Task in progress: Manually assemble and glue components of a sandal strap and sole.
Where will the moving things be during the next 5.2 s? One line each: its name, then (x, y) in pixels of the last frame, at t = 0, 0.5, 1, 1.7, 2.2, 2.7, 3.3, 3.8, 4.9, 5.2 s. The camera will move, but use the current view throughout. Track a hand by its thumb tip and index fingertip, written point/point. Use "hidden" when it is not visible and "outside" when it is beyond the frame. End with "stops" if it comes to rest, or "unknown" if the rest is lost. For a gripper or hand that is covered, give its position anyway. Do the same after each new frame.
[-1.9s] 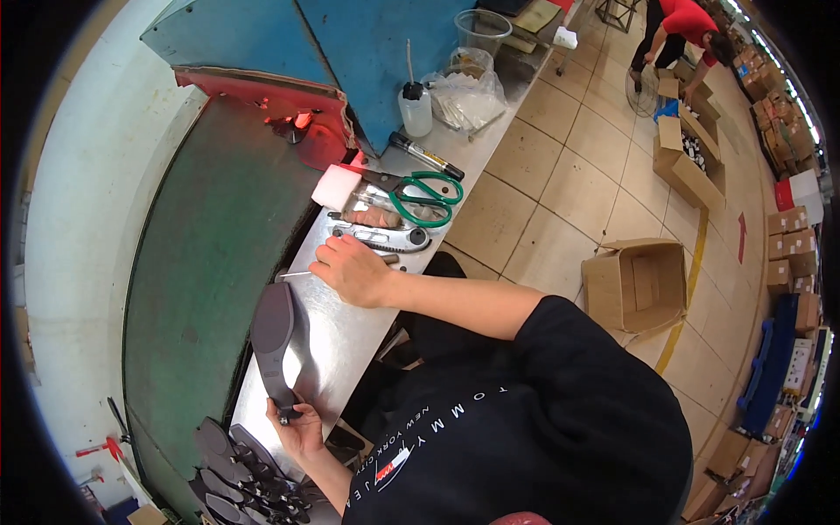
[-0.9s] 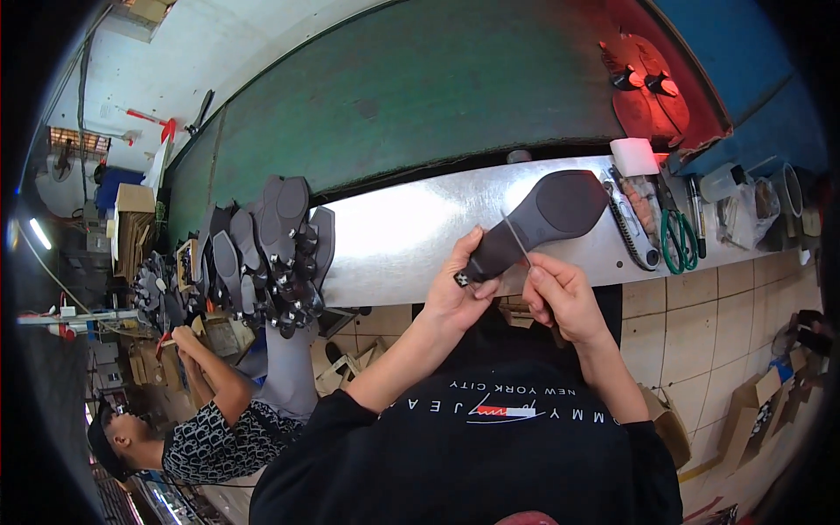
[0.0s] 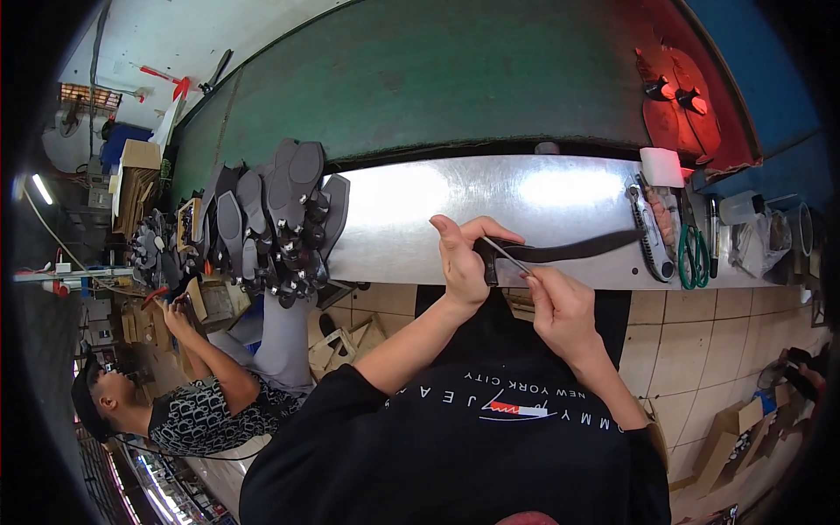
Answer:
black high-heeled sandal sole: (558, 251) (492, 145) (488, 157) (204, 194) hidden hidden hidden hidden hidden hidden
thin metal tool with wooden handle: (528, 270) (530, 272) (510, 283) (582, 178) (607, 193) stops
black webbing strap with buckle and blue loop: hidden hidden hidden hidden (492, 331) (554, 337) (563, 336) (550, 342) (542, 342) (542, 339)
left hand: (429, 224)/(512, 246) (462, 191)/(502, 226) (485, 203)/(483, 240) (209, 212)/(207, 212) (265, 241)/(257, 233) (513, 358)/(515, 352) (552, 365)/(549, 354) (545, 348)/(546, 342) (535, 352)/(538, 347) (529, 339)/(528, 341)
right hand: (531, 282)/(533, 278) (534, 283)/(533, 282) (512, 291)/(520, 294) (596, 193)/(588, 171) (503, 341)/(516, 345) (570, 276)/(564, 290) (572, 273)/(566, 287) (556, 368)/(561, 366) (547, 361)/(548, 363) (547, 363)/(550, 367)

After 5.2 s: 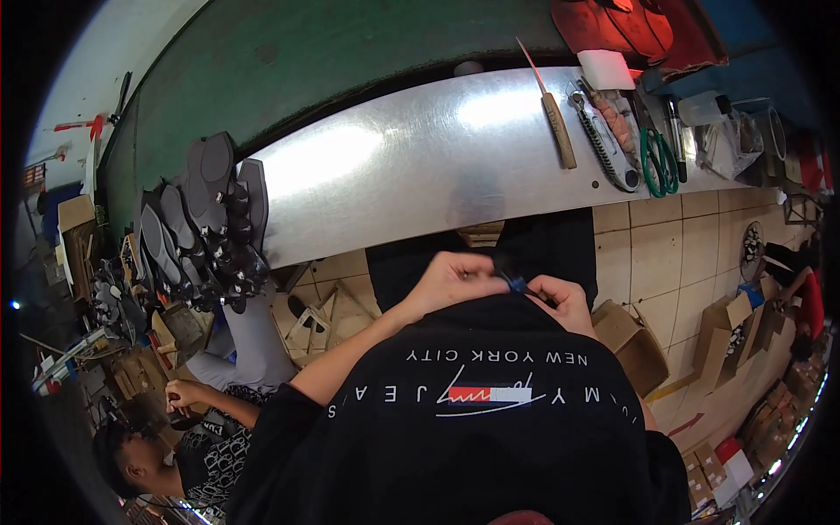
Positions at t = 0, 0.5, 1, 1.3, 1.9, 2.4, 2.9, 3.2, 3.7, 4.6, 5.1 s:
black webbing strap with buckle and blue loop: (509, 274) (362, 257) (452, 259) (456, 266) (305, 343) (238, 393) (204, 407) (194, 394) (178, 391) (413, 242) (446, 245)
left hand: (495, 279)/(494, 281) (340, 270)/(373, 239) (430, 243)/(462, 233) (447, 272)/(468, 256) (298, 335)/(285, 317) (220, 394)/(206, 391) (209, 423)/(195, 415) (198, 401)/(187, 394) (182, 400)/(173, 390) (398, 254)/(409, 224) (433, 256)/(445, 229)
right hand: (521, 299)/(525, 302) (688, 289)/(670, 286) (561, 250)/(549, 244) (506, 278)/(494, 269) (581, 250)/(573, 253) (605, 273)/(599, 268) (574, 237)/(569, 239) (582, 232)/(580, 234) (589, 246)/(590, 250) (600, 265)/(598, 269) (583, 239)/(579, 237)

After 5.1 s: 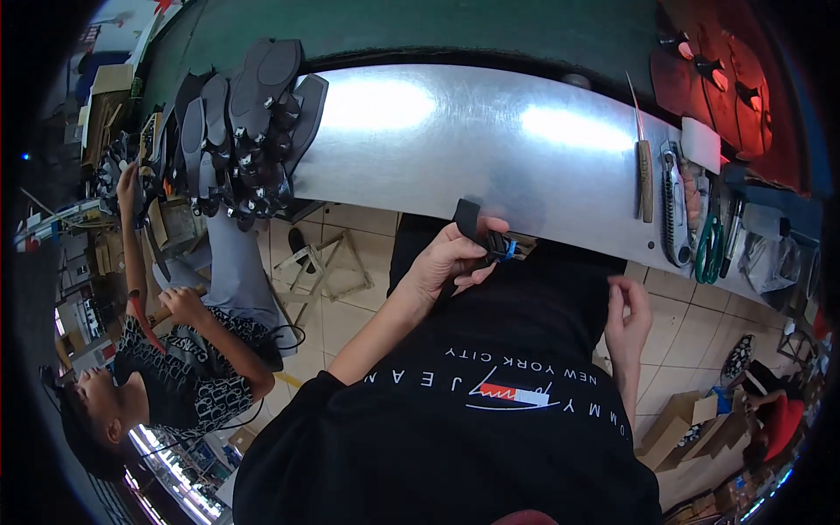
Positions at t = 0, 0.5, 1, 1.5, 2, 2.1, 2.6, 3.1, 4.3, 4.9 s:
black webbing strap with buckle and blue loop: (495, 244) (512, 259) (513, 265) (528, 265) (534, 267) (533, 267) (529, 270) (526, 277) (531, 281) (530, 273)
left hand: (477, 250)/(500, 227) (501, 261)/(511, 239) (496, 270)/(509, 258) (518, 283)/(527, 265) (519, 284)/(523, 259) (519, 283)/(524, 260) (519, 280)/(532, 254) (508, 283)/(504, 291) (518, 287)/(523, 253) (536, 297)/(546, 265)
right hand: (616, 290)/(614, 287) (529, 272)/(528, 245) (532, 281)/(535, 260) (540, 276)/(538, 266) (550, 272)/(547, 258) (552, 270)/(547, 257) (554, 271)/(546, 267) (544, 282)/(543, 280) (553, 283)/(552, 282) (549, 273)/(554, 270)

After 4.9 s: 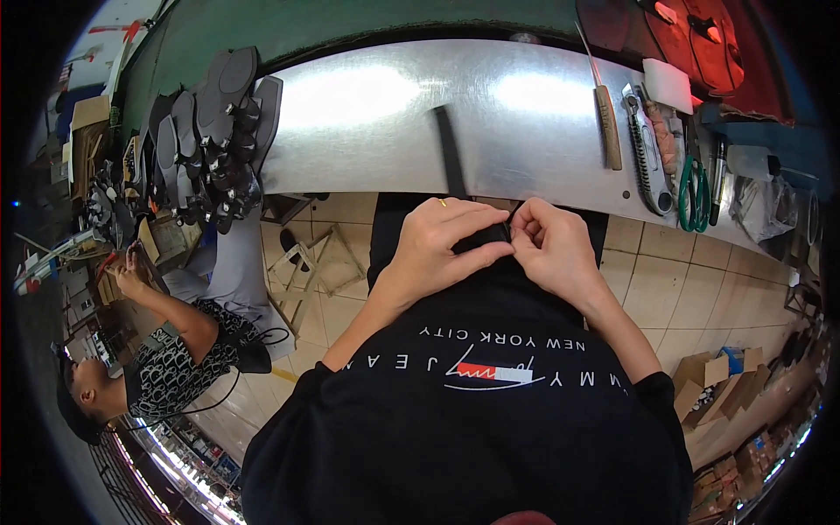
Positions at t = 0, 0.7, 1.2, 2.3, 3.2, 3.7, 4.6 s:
black webbing strap with buckle and blue loop: (493, 235) (489, 236) (491, 242) (489, 239) (499, 242) (502, 233) (483, 206)
left hand: (502, 259)/(506, 223) (497, 254)/(499, 219) (495, 250)/(499, 222) (500, 251)/(498, 221) (499, 260)/(495, 229) (500, 253)/(497, 223) (478, 212)/(479, 190)
right hand: (516, 234)/(522, 230) (513, 231)/(511, 238) (511, 239)/(511, 235) (513, 235)/(515, 235) (533, 236)/(530, 238) (543, 222)/(534, 231) (513, 242)/(499, 208)

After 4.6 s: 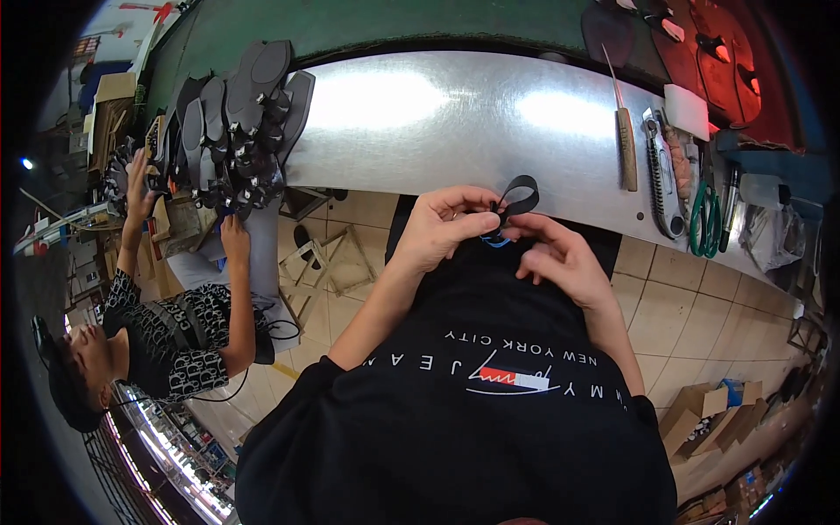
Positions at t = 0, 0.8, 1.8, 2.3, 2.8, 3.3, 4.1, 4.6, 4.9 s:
black webbing strap with buckle and blue loop: (501, 217) (505, 222) (511, 216) (512, 220) (511, 229) (514, 225) (516, 219) (519, 245) (516, 241)
left hand: (496, 222)/(498, 201) (484, 194)/(505, 187) (494, 194)/(509, 195) (495, 192)/(492, 172) (489, 255)/(502, 194) (444, 281)/(492, 202) (498, 233)/(514, 215) (512, 241)/(512, 240) (516, 249)/(514, 252)
right hand: (528, 253)/(516, 220) (527, 215)/(513, 205) (527, 231)/(522, 192) (484, 250)/(496, 209) (501, 254)/(515, 207) (517, 248)/(543, 181) (560, 220)/(557, 194) (525, 267)/(528, 213) (517, 275)/(526, 238)

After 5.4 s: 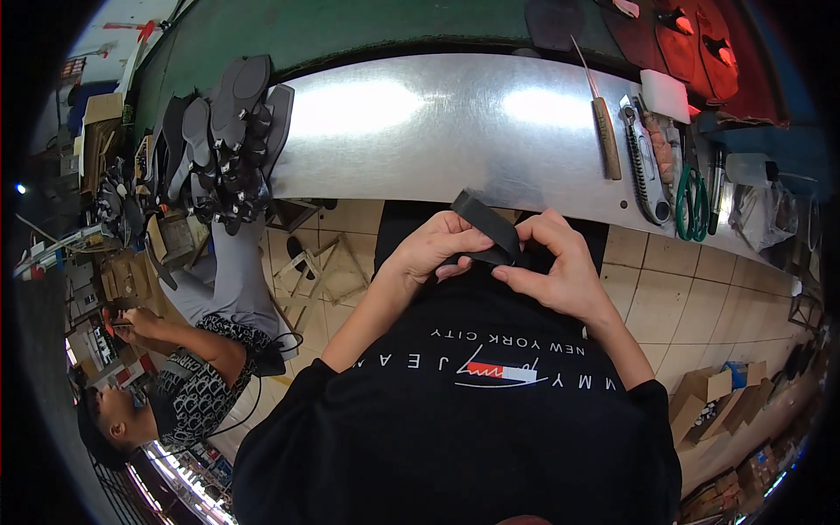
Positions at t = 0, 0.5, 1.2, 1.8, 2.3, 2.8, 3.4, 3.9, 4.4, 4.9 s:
black webbing strap with buckle and blue loop: (500, 240) (510, 237) (511, 238) (505, 242) (509, 235) (500, 201) (521, 222) (511, 218) (522, 210) (513, 218)
left hand: (488, 239)/(495, 246) (477, 231)/(480, 241) (489, 233)/(500, 232) (486, 232)/(487, 235) (471, 223)/(470, 225) (480, 214)/(487, 226) (494, 230)/(502, 189) (513, 255)/(514, 199) (505, 241)/(525, 204) (500, 228)/(514, 204)
right hand: (505, 275)/(520, 247) (511, 272)/(522, 240) (519, 265)/(512, 225) (536, 244)/(536, 236) (551, 226)/(547, 222) (511, 240)/(517, 170) (544, 239)/(533, 200) (527, 233)/(539, 222) (519, 234)/(539, 221) (530, 232)/(530, 193)

